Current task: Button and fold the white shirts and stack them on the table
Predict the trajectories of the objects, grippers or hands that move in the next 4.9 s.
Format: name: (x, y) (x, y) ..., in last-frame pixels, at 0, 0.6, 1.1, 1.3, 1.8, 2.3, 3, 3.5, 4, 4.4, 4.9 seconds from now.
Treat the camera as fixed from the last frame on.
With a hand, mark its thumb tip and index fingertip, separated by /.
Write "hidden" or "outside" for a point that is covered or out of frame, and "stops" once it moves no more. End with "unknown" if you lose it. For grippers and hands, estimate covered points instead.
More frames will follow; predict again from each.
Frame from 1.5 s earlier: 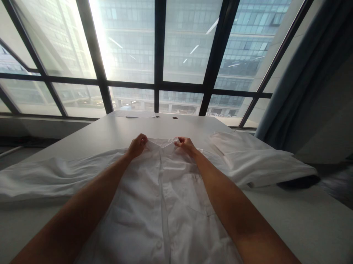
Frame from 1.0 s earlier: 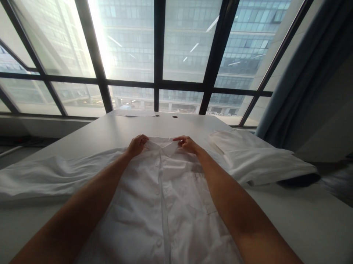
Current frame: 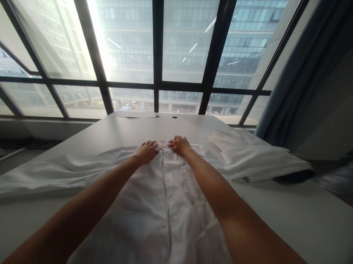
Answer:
white long-sleeved button-up shirt: (165, 192) (170, 200) (169, 194) (169, 195) (170, 200) stops
left hand: (158, 151)/(160, 146) (165, 161)/(162, 153) (162, 159)/(163, 159) (164, 158)/(164, 159) (164, 157)/(165, 160) (164, 159)/(166, 160) (164, 157)/(166, 162) (164, 159)/(166, 161) (165, 159)/(164, 165) (167, 160)/(164, 165) (167, 160)/(161, 165)
right hand: (169, 145)/(171, 143) (169, 157)/(171, 154) (169, 161)/(169, 159) (170, 154)/(169, 157) (166, 158)/(164, 159) (168, 159)/(165, 158) (164, 160)/(165, 161) (166, 159)/(164, 160) stops

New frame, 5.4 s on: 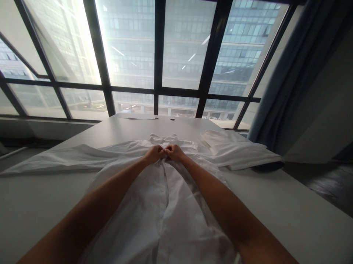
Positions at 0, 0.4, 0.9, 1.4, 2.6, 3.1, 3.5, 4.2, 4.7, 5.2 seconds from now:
white long-sleeved button-up shirt: (167, 186) (167, 186) (167, 182) (175, 178) (172, 174) (172, 176) (171, 176) (172, 174) (173, 174) (169, 171)
left hand: (163, 151)/(163, 153) (162, 152)/(161, 154) (156, 152)/(155, 145) (148, 146)/(144, 141) (167, 159)/(163, 162) (167, 157)/(163, 163) (165, 157)/(165, 163) (166, 155)/(165, 162) (164, 157)/(164, 165) (164, 156)/(164, 161)
right hand: (164, 150)/(165, 153) (164, 151)/(164, 154) (166, 153)/(171, 147) (170, 147)/(173, 144) (167, 157)/(168, 159) (167, 156)/(166, 160) (168, 158)/(166, 158) (166, 159)/(166, 161) (165, 160)/(166, 162) (168, 157)/(168, 161)

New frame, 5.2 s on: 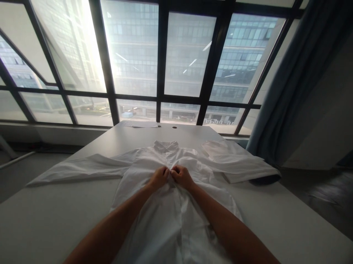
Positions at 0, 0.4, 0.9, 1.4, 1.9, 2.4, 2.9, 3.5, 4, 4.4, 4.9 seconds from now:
white long-sleeved button-up shirt: (173, 184) (175, 190) (173, 180) (173, 171) (172, 173) (171, 181) (171, 189) (172, 198) (173, 190) (170, 183) (169, 191)
left hand: (168, 169)/(168, 174) (167, 172)/(169, 169) (159, 159)/(158, 155) (157, 151)/(157, 147) (169, 171)/(169, 162) (171, 199)/(171, 189) (169, 238)/(169, 226) (170, 225)/(162, 231) (157, 230)/(163, 204) (154, 206)/(154, 187) (161, 196)/(160, 192)
right hand: (172, 171)/(172, 174) (171, 174)/(172, 176) (181, 158)/(183, 153) (177, 152)/(181, 146) (169, 163)/(170, 157) (172, 185)/(176, 186) (173, 199)/(179, 197) (185, 228)/(182, 225) (200, 214)/(212, 214) (221, 179)/(228, 178) (175, 187)/(177, 186)

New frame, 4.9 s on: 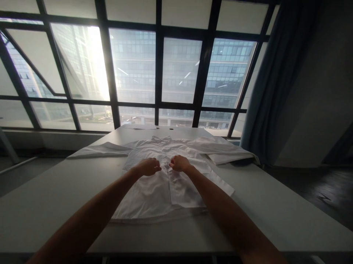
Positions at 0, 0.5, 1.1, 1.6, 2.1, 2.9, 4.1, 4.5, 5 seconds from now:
left hand: (160, 170)/(159, 169) (165, 163)/(164, 164) (166, 163)/(166, 162) (166, 163)/(166, 161) (165, 163)/(166, 165) (166, 161)/(166, 166) (166, 160)/(166, 165) (168, 160)/(165, 167) (166, 163)/(164, 166)

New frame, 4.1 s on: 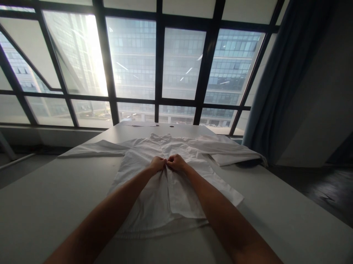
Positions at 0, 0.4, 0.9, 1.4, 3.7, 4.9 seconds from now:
right hand: (167, 163)/(168, 166) (167, 164)/(168, 166) (166, 165)/(167, 167) (168, 162)/(168, 165) (175, 156)/(176, 153) (180, 145)/(186, 138)

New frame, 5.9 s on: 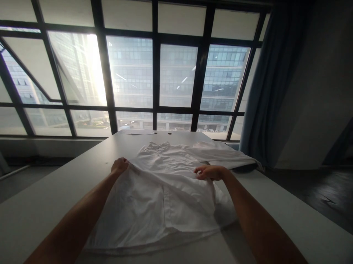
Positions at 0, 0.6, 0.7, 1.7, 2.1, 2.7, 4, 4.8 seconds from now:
white long-sleeved button-up shirt: (163, 180) (164, 179) (164, 179) (163, 177) (162, 180) (162, 178) (162, 176) (162, 172)
left hand: (127, 162)/(127, 162) (133, 157)/(135, 155) (143, 154)/(145, 153) (152, 157)/(149, 154) (146, 165)/(143, 159) (148, 151)/(148, 152) (147, 156)/(144, 152) (151, 152)/(147, 148)
right hand: (196, 181)/(194, 178) (191, 190)/(201, 190) (190, 191)/(201, 190) (182, 177)/(182, 173) (167, 197)/(164, 177) (168, 180)/(164, 173) (168, 208)/(161, 186) (166, 182)/(166, 171)

